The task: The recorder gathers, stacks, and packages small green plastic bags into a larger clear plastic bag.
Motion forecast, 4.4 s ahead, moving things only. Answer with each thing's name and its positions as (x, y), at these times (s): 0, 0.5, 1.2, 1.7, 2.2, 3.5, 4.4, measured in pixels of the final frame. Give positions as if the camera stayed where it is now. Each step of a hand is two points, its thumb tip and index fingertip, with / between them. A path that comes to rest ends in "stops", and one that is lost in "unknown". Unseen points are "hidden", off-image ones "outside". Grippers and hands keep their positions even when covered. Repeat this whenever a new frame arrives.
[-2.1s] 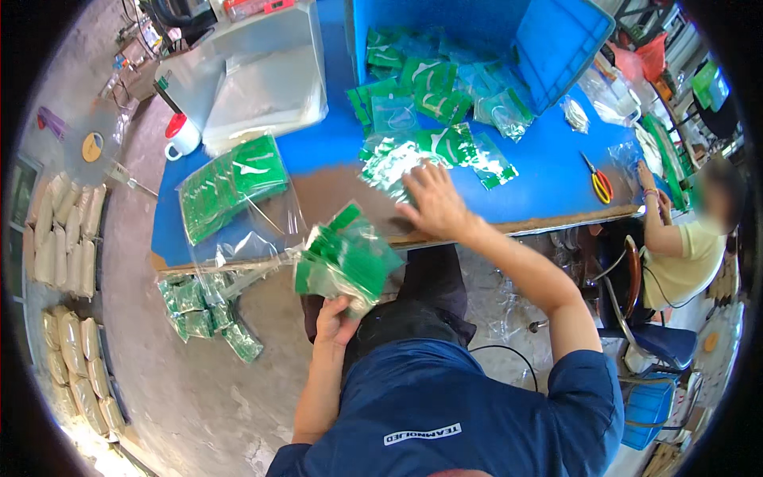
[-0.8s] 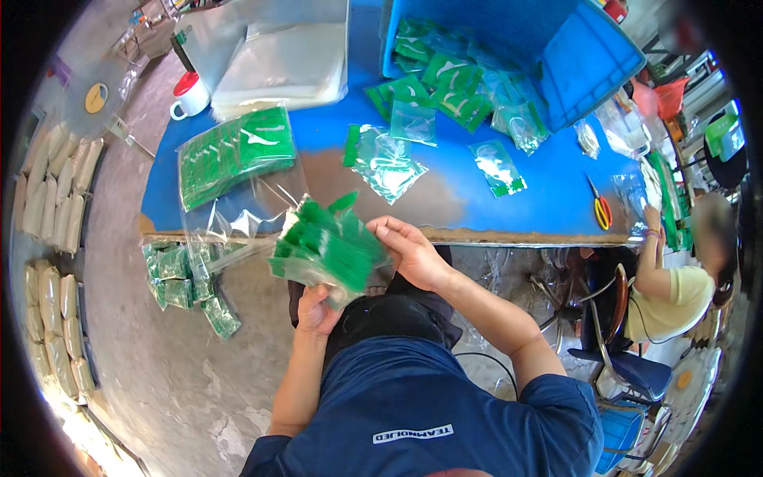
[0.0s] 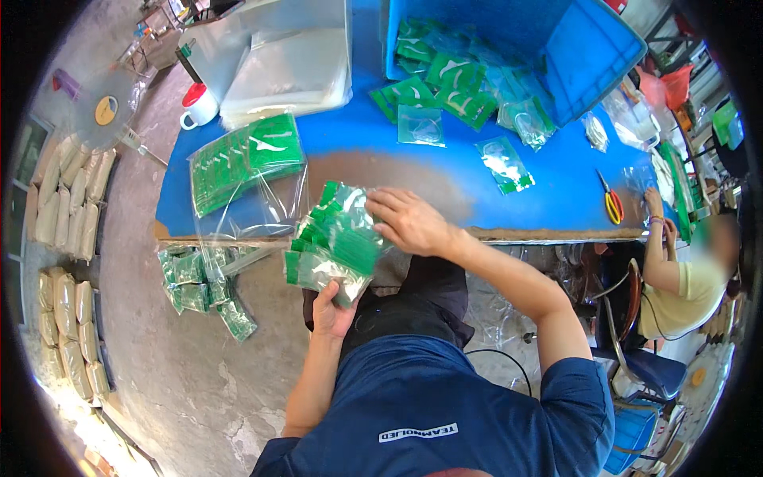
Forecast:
stack of small green plastic bags: (335, 248) (337, 246) (381, 173) (373, 173) (370, 168) (367, 175) (375, 169)
small green and clear plastic bag: (421, 120) (372, 173) hidden hidden hidden hidden hidden
left hand: (333, 283)/(337, 257) (329, 286)/(336, 257) (376, 227)/(360, 170) (382, 212)/(350, 148) (373, 212)/(325, 131) (369, 223)/(366, 185) (373, 223)/(360, 165)
right hand: (380, 226)/(370, 207) (393, 211)/(387, 196) (387, 223)/(408, 131) (379, 215)/(395, 155) (376, 214)/(394, 153) (379, 216)/(422, 144) (391, 214)/(403, 176)

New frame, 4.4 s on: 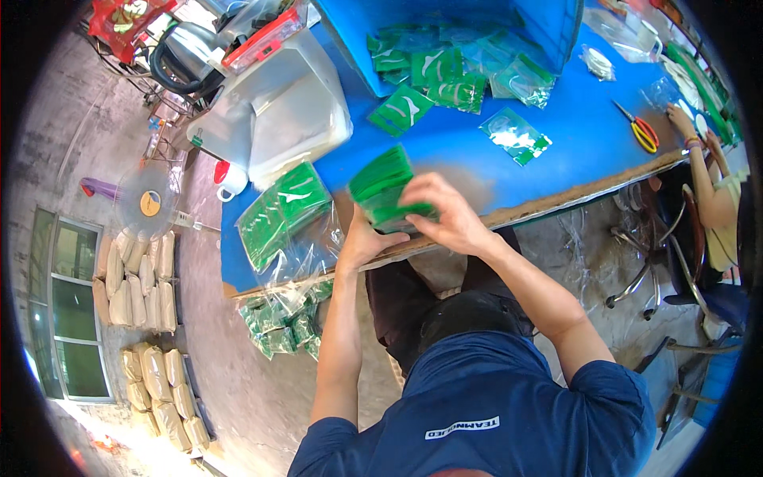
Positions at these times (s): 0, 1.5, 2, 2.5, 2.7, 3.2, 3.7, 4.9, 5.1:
stack of small green plastic bags: (389, 188) (398, 189) (397, 211) (425, 261) (421, 280) (418, 289) (407, 270) (372, 215) (383, 232)
large clear plastic bag of green packets: (290, 224) (290, 224) (290, 224) (290, 224) (290, 224) (290, 224) (290, 224) (304, 214) (310, 216)
left hand: (408, 235)/(380, 188) (420, 223)/(407, 196) (416, 242)/(395, 211) (394, 266)/(410, 251) (392, 289)/(414, 273) (391, 297)/(412, 274) (308, 262)/(299, 234) (317, 217)/(314, 210) (314, 216)/(311, 212)
right hand: (413, 224)/(409, 188) (420, 228)/(419, 178) (437, 233)/(435, 181) (404, 234)/(398, 247) (401, 262)/(395, 260) (408, 272)/(396, 267) (417, 242)/(399, 247) (367, 201)/(362, 203) (367, 211)/(365, 216)

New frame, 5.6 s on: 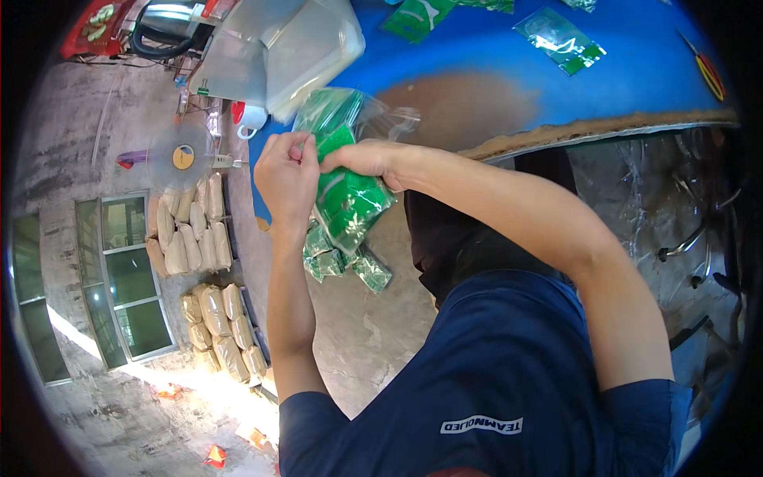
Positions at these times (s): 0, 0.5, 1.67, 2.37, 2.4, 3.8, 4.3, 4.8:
stack of small green plastic bags: (351, 191) (327, 157) hidden hidden hidden hidden hidden hidden
large clear plastic bag of green packets: (341, 137) (337, 134) (342, 143) (362, 140) (362, 140) (393, 126) (405, 122) (408, 119)
left hand: (308, 139)/(303, 136) (298, 127)/(294, 127) (382, 95)/(370, 94) (324, 154)/(337, 129) (321, 154)/(336, 129) (347, 126)/(340, 116) (355, 124)/(343, 111) (386, 131)/(353, 103)
right hand: (321, 159)/(320, 167) (290, 142)/(308, 142) (396, 59)/(372, 99) (366, 57)/(343, 107) (366, 57)/(343, 107) (430, 82)/(433, 99) (393, 62)/(413, 76) (397, 54)/(427, 65)

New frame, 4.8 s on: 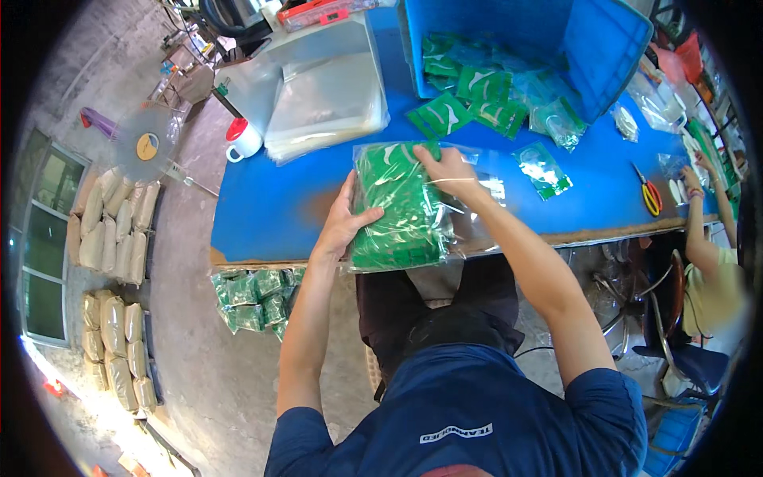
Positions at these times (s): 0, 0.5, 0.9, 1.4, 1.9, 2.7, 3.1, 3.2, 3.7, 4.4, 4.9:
large clear plastic bag of green packets: (405, 206) (409, 213) (403, 212) (406, 212) (402, 215) (401, 220) (408, 204) (406, 209) (408, 208) (421, 212) (420, 208)
left hand: (386, 211)/(354, 173) (379, 184)/(370, 164) (369, 181)/(348, 161) (368, 200)/(350, 171) (370, 221)/(343, 180) (369, 240)/(347, 199) (388, 184)/(365, 145) (386, 190)/(366, 151) (382, 238)/(352, 191) (397, 230)/(371, 189) (388, 219)/(367, 182)
right hand: (415, 147)/(428, 162) (414, 149)/(424, 168) (416, 156)/(426, 173) (437, 168)/(437, 173) (427, 192)/(425, 208) (418, 182)/(429, 187) (431, 164)/(439, 152) (434, 164)/(444, 150) (430, 220)/(435, 233) (427, 259)/(429, 267) (444, 240)/(438, 243)

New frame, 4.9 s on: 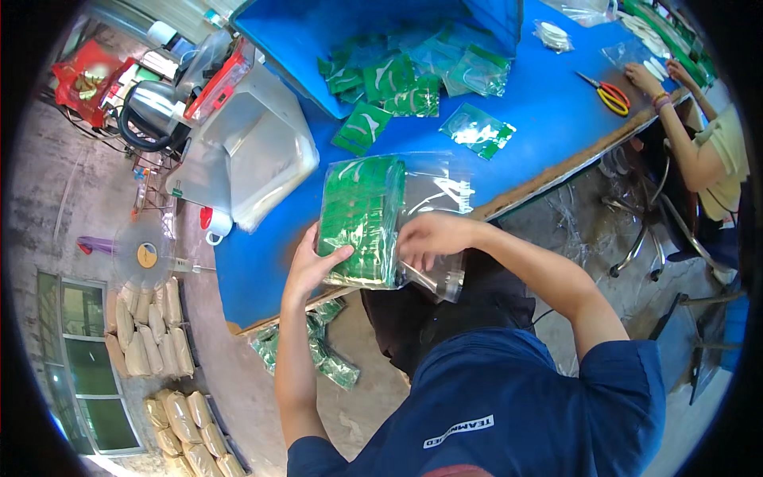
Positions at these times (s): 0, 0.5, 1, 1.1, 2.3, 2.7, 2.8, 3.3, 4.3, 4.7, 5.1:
large clear plastic bag of green packets: (374, 222) (375, 224) (377, 222) (375, 225) (383, 222) (395, 218) (384, 226) (388, 221) (397, 210) (385, 225) (386, 224)
left hand: (349, 243)/(324, 216) (355, 193)/(335, 169) (365, 211)/(363, 177) (378, 229)/(379, 192) (355, 330)/(335, 321) (307, 242)/(315, 223) (333, 223)/(308, 213) unknown
right hand: (405, 243)/(403, 248) (399, 158)/(394, 163) (371, 258)/(365, 264) (376, 301)/(366, 301) (367, 322)/(363, 316) (381, 327)/(381, 324) (425, 349)/(428, 342) (429, 332)/(427, 324) (622, 293)/(625, 285) (502, 219)/(492, 208) (480, 232)/(465, 226)

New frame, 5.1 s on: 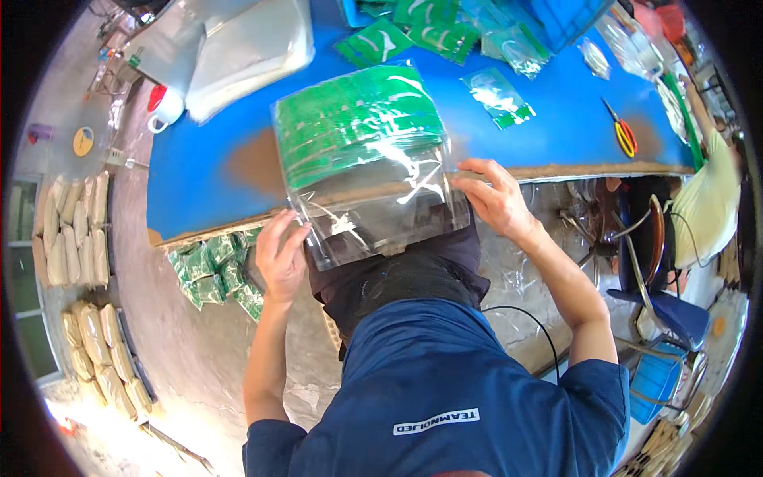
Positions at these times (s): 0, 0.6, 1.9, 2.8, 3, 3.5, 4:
large clear plastic bag of green packets: (365, 149) (330, 79) (357, 155) (360, 193) (351, 185) (367, 206) (374, 205)
left hand: (294, 234)/(303, 224) (171, 75)/(179, 72) (229, 202)/(240, 201) (258, 209)/(250, 209) (312, 177)/(275, 149) (301, 244)/(301, 230) (301, 225)/(322, 210)
right hand: (469, 191)/(458, 181) outside (452, 109)/(456, 136) (448, 168)/(456, 179) (405, 155)/(419, 126) (393, 161)/(439, 110) (432, 122)/(416, 142)

